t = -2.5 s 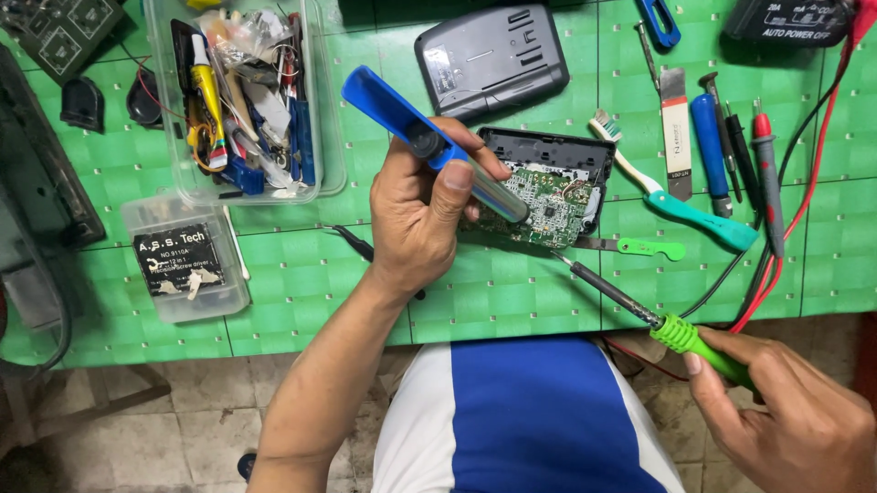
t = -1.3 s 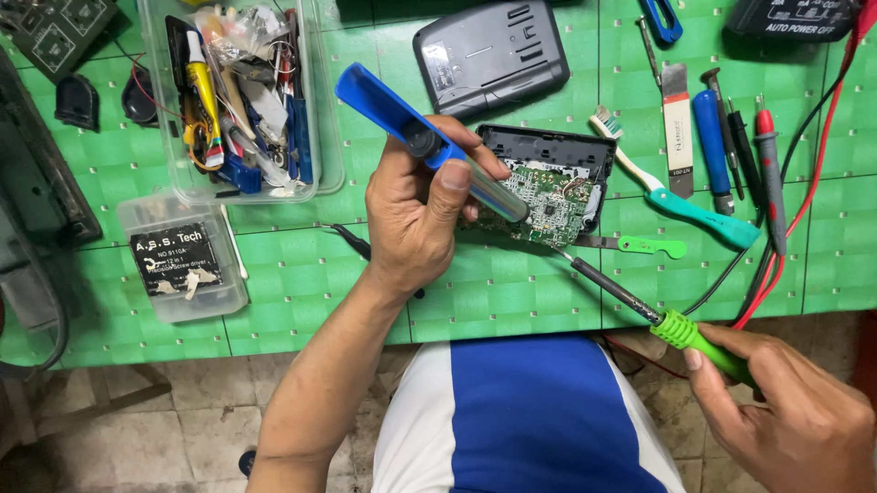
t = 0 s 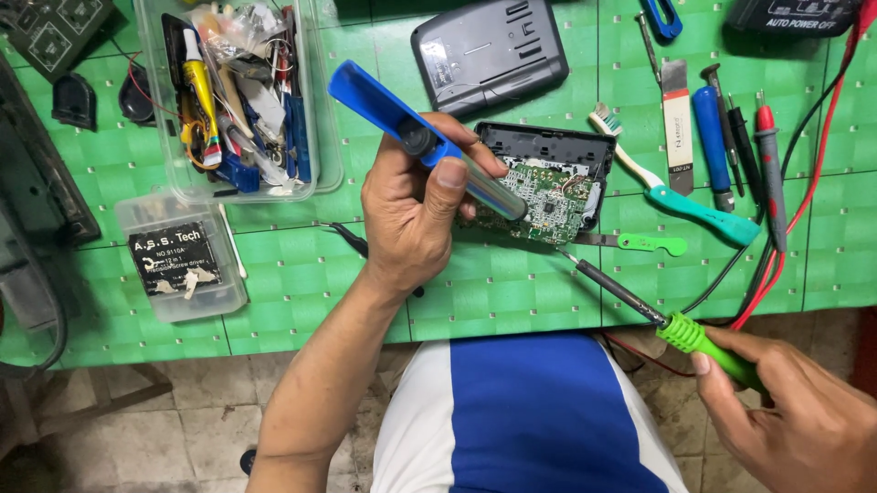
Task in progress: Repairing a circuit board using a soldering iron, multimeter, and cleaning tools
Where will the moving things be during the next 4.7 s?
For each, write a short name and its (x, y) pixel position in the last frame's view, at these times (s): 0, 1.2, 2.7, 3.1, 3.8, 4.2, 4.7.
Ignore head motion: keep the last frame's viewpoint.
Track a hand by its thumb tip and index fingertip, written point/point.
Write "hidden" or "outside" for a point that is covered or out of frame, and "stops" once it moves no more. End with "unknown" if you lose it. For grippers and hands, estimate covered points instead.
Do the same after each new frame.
blue and silver desoldering pump: (434, 145) (409, 145) (450, 146) (452, 145) (470, 157) (443, 164) (302, 232)
green-handled soldering iron: (677, 330) (683, 306) (665, 306) (662, 306) (662, 304) (674, 317) (690, 339)
left hand: (456, 165)/(463, 138) (419, 153)/(432, 135) (470, 159)/(477, 140) (471, 157)/(480, 138) (494, 171)/(498, 155) (464, 180)/(475, 152) (194, 277)/(338, 264)
right hand: (709, 346)/(716, 335) (712, 323)/(722, 307) (690, 320)/(700, 311) (687, 321)/(696, 309) (687, 320)/(697, 311) (698, 335)/(712, 315) (717, 357)/(727, 334)

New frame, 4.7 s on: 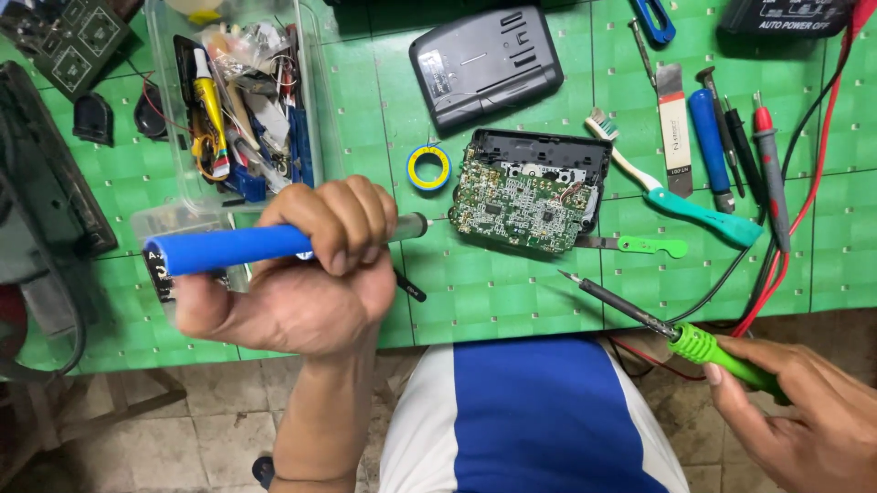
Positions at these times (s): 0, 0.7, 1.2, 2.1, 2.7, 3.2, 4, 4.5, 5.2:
blue and silver desoldering pump: (295, 240) (412, 196) (444, 168) (482, 172) (415, 194) (251, 253) (443, 174) (466, 170) (473, 169)
green-handled soldering iron: (688, 341) (672, 319) (663, 312) (662, 312) (672, 336) (672, 344) (671, 318) (666, 312) (662, 311)
left hand: (193, 283)/(330, 270) (392, 227)/(431, 165) (474, 183)/(467, 119) (517, 188)/(521, 144) (440, 213)/(448, 181) (227, 283)/(279, 250) (476, 193)/(471, 134) (498, 187)/(498, 136) (506, 184)/(506, 136)
right hand: (715, 359)/(725, 335) (700, 333)/(707, 321) (689, 328)/(695, 313) (688, 330)/(694, 316) (698, 358)/(708, 337) (698, 364)/(705, 346) (694, 340)/(706, 321) (687, 334)/(698, 315) (686, 329)/(695, 315)

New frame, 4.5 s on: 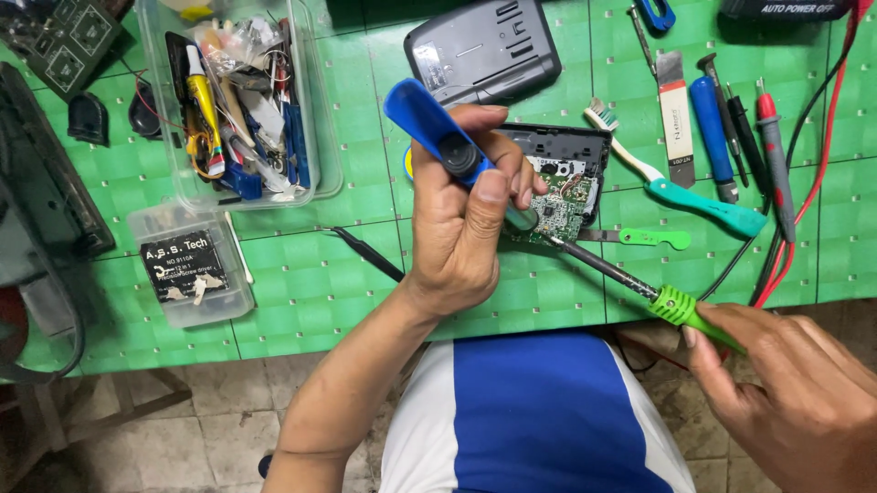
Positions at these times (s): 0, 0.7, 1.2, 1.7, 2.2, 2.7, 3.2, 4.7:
blue and silver desoldering pump: (463, 159) (470, 157) (476, 160) (486, 164) (378, 203) (212, 234) (369, 200) (458, 168)
green-handled soldering iron: (670, 303) (666, 302) (665, 302) (665, 302) (715, 332) (760, 316) (694, 314) (667, 304)
left hand: (496, 176)/(495, 123) (504, 172)/(504, 123) (512, 176)/(511, 127) (522, 179)/(522, 131) (396, 198)/(412, 198) (205, 249)/(224, 216) (374, 210)/(386, 169) (501, 184)/(491, 136)
right hand: (692, 325)/(703, 305) (691, 320)/(700, 305) (690, 320)/(700, 304) (690, 323)/(699, 305) (737, 368)/(759, 332) (783, 349)/(800, 322) (718, 335)/(735, 320) (694, 319)/(701, 312)

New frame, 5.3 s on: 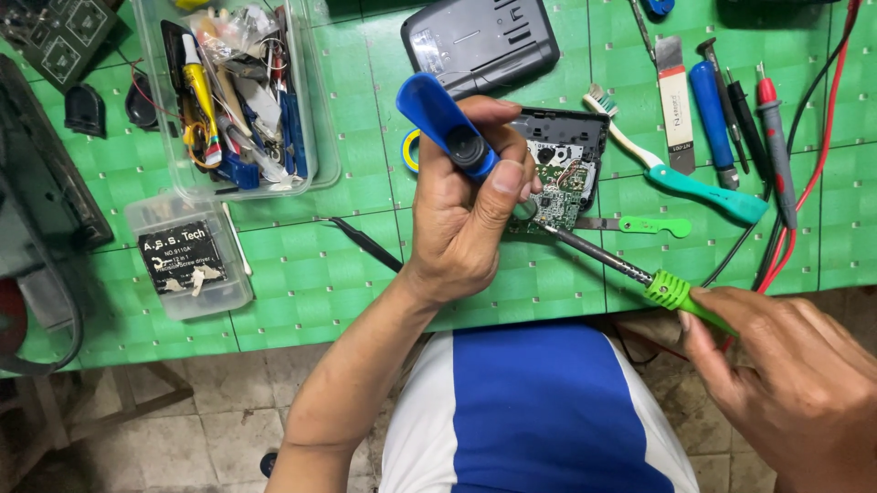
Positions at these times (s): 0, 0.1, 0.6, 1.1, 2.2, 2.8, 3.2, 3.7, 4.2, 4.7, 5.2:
blue and silver desoldering pump: (467, 148) (468, 148) (472, 149) (480, 153) (179, 219) (377, 184) (417, 173) (430, 174) (447, 174) (458, 174) (465, 178)
green-handled soldering iron: (663, 288) (663, 288) (663, 288) (663, 288) (754, 296) (663, 293) (659, 288) stops
left hand: (514, 166)/(510, 114) (514, 168)/(514, 115) (518, 169)/(514, 117) (526, 174)/(525, 122) (168, 232)/(171, 203) (383, 206)/(387, 153) (429, 187)/(442, 148) (447, 191)/(463, 155) (466, 192)/(481, 157) (508, 192)/(496, 154) (509, 193)/(504, 161)
right hand: (689, 305)/(697, 294) (688, 303)/(696, 292) (691, 302)/(694, 292) (694, 302)/(695, 293) (776, 325)/(800, 301) (691, 309)/(697, 299) (688, 301)/(693, 295) (686, 301)/(690, 296) stops

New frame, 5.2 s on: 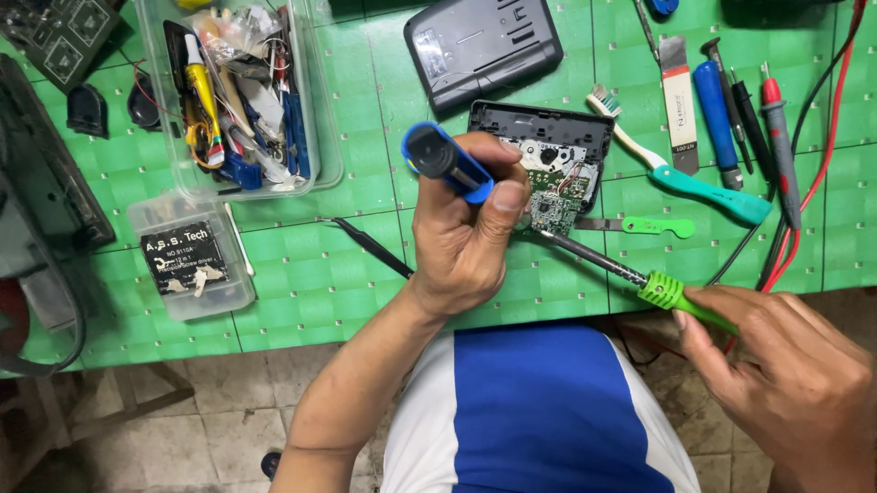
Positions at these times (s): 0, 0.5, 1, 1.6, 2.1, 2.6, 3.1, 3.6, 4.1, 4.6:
blue and silver desoldering pump: (469, 177) (231, 256) (213, 254) (359, 163) (370, 163) (359, 167) stops
green-handled soldering iron: (658, 289) (779, 298) (724, 302) (706, 289) (720, 278) (708, 282) (686, 288) (679, 289) (678, 290) (674, 295)
left hand: (513, 192)/(507, 160) (111, 365)/(271, 276) (186, 283)/(201, 236) (373, 165)/(358, 132) (395, 140)/(388, 115) (541, 255)/(525, 249) (544, 230)/(529, 222) (548, 227)/(528, 227) (546, 231)/(538, 228) (532, 236)/(531, 227)
right hand: (685, 304)/(689, 295) (804, 328)/(811, 305) (745, 332)/(767, 308) (728, 307)/(750, 292) (741, 304)/(762, 281) (730, 310)/(746, 283) (709, 304)/(724, 283) (703, 305)/(713, 281) (700, 305)/(712, 284) (695, 313)/(709, 288)

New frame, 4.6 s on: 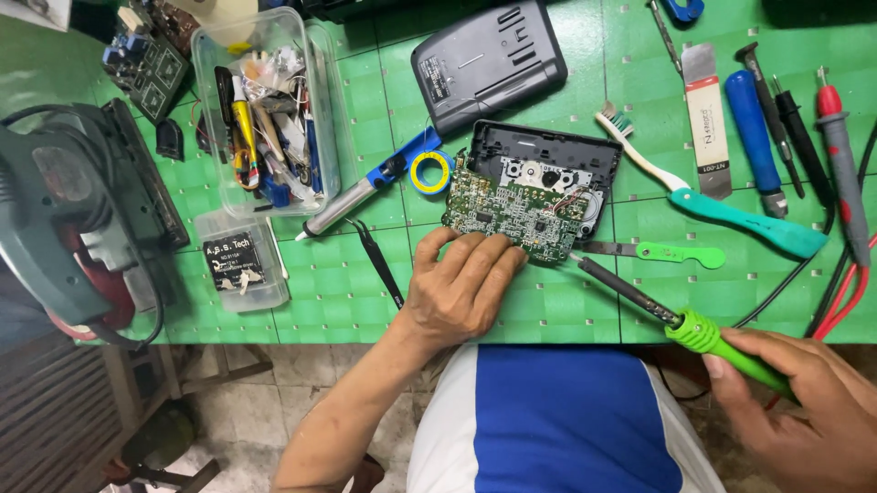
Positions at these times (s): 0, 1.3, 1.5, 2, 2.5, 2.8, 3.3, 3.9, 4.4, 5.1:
green-handled soldering iron: (691, 330) (685, 330) (681, 338) (674, 342) outside outside hidden hidden hidden hidden
left hand: (517, 261)/(519, 251) (505, 266)/(521, 250) (514, 257)/(517, 249) (512, 256)/(516, 245) (528, 279)/(496, 207) (534, 273)/(502, 185) (523, 257)/(503, 157) (528, 261)/(500, 171) (520, 263)/(491, 172) (523, 261)/(492, 177)
right hand: (714, 352)/(732, 326) (711, 347)/(726, 328) (705, 357)/(719, 335) (702, 363)/(713, 340) outside outside unknown

